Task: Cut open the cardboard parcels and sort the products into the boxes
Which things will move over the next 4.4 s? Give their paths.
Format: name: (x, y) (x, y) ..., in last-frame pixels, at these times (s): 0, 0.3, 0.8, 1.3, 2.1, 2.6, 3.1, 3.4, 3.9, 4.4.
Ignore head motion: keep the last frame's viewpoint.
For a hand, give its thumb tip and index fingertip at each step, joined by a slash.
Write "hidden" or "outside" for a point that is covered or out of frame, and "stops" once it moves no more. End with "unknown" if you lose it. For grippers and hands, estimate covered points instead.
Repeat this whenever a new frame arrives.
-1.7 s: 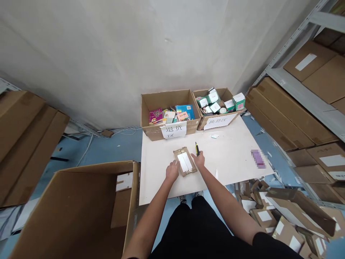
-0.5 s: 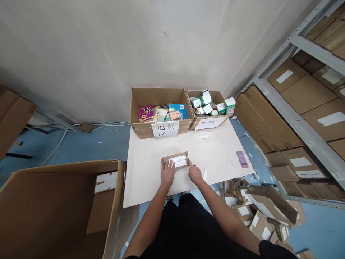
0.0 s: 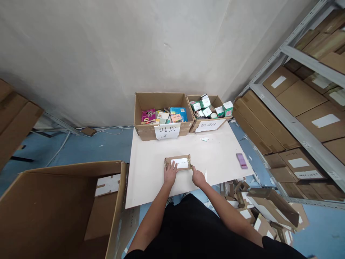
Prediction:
small cardboard parcel: (178, 163) (178, 163) (178, 164) (178, 163) (181, 166) (183, 160) (169, 160) (157, 164) (156, 166) (158, 167)
yellow and black utility knife: (192, 168) (192, 164) (193, 166) (192, 165) (197, 163) (193, 158) (180, 164) (167, 167) (167, 163) (157, 159)
left hand: (176, 171)/(178, 163) (176, 171)/(179, 163) (176, 171)/(178, 164) (176, 171)/(178, 164) (181, 171)/(180, 166) (184, 170)/(175, 163) (170, 171)/(163, 165) (152, 177)/(149, 170) (156, 172)/(153, 158) (160, 174)/(155, 161)
right hand: (196, 176)/(193, 168) (194, 169)/(192, 163) (196, 172)/(194, 166) (195, 171)/(193, 166) (190, 166)/(199, 162) (193, 156)/(191, 158) (179, 160)/(177, 162) (165, 164)/(165, 166) (164, 164)/(165, 164) (154, 164)/(157, 156)

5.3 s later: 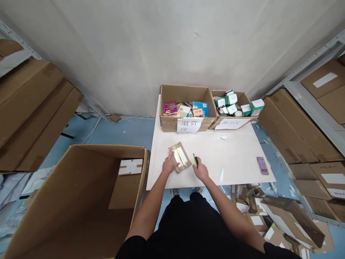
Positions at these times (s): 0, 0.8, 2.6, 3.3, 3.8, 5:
small cardboard parcel: (180, 157) (187, 155) stops
yellow and black utility knife: (196, 161) (202, 157) hidden (200, 156) (203, 157) (202, 162)
left hand: (179, 163)/(174, 152) (186, 161)/(186, 153) (182, 161)/(179, 153) (181, 162)/(184, 155) (188, 163)/(187, 155) (188, 162)/(187, 155)
right hand: (191, 166)/(195, 160) (203, 159)/(202, 153) unknown

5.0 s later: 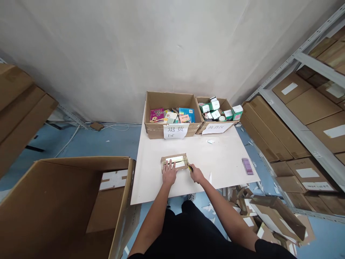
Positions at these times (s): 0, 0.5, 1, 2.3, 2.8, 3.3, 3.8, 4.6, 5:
yellow and black utility knife: (190, 168) (208, 169) (211, 160) stops
left hand: (176, 169)/(175, 161) (174, 162)/(172, 154) (175, 161)/(171, 155) (168, 163)/(166, 158) (164, 166)/(162, 160) (176, 175)/(178, 176) (176, 183)/(177, 182) stops
right hand: (191, 172)/(190, 166) (208, 167)/(209, 169) (184, 164)/(189, 160) (181, 165)/(186, 155) (182, 155)/(180, 152) (184, 164)/(181, 161) (179, 159)/(178, 149) (184, 177)/(180, 167) (184, 166)/(182, 165)

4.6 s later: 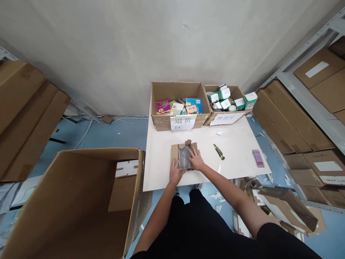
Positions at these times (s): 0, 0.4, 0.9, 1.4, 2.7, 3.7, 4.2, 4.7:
left hand: (184, 171)/(183, 172) (183, 172)/(184, 172) (183, 171)/(185, 172) (182, 171)/(183, 171) (177, 153)/(182, 143) (180, 155)/(178, 143) (182, 157)/(181, 146) (181, 157)/(181, 146)
right hand: (191, 168)/(187, 158) (191, 158)/(190, 157) (184, 161)/(182, 154) (179, 160)/(183, 147) (182, 154)/(180, 154) (181, 155)/(182, 146) (183, 157)/(185, 151) (182, 159)/(186, 149)

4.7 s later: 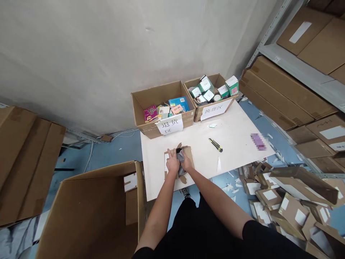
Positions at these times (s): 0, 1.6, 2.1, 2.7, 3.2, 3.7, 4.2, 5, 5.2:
small cardboard parcel: (180, 163) (154, 167) stops
small black book: (181, 162) (194, 157) (194, 157) (196, 133) (198, 115) (195, 116) (181, 116) (157, 106) (156, 114)
clear plastic wrap: (181, 160) (196, 157) (197, 158) stops
left hand: (176, 160)/(174, 149) (193, 164)/(192, 161) unknown
right hand: (179, 161)/(181, 151) (205, 162)/(202, 153) (201, 165)/(197, 158) (224, 136)/(217, 128) (234, 130)/(225, 117) (233, 117)/(224, 111) (209, 126)/(200, 116) (170, 100)/(169, 94) (178, 110)/(177, 105)

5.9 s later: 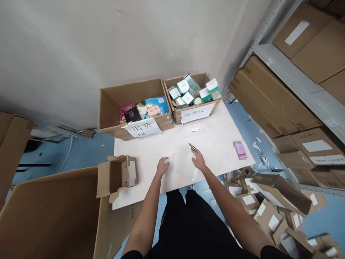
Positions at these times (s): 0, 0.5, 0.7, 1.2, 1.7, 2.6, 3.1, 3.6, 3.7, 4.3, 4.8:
small cardboard parcel: (120, 175) (120, 175) (120, 175) (120, 177) (126, 178) (205, 162) outside (325, 234) (325, 234) hidden hidden
clear plastic wrap: (181, 158) (186, 163) (186, 160) (148, 162) (166, 159) (201, 154) (312, 218) hidden hidden hidden hidden
left hand: (168, 163)/(168, 158) (181, 177)/(181, 169) (183, 178)/(185, 168) (121, 190)/(123, 183) (129, 202)/(131, 195) (199, 183)/(201, 180) (317, 235)/(327, 237) (304, 219)/(321, 214) (291, 207)/(305, 200) (122, 212)/(116, 198) outside
right hand: (193, 158)/(191, 151) (191, 174)/(192, 168) (185, 167)/(184, 167) (138, 172)/(137, 167) unknown

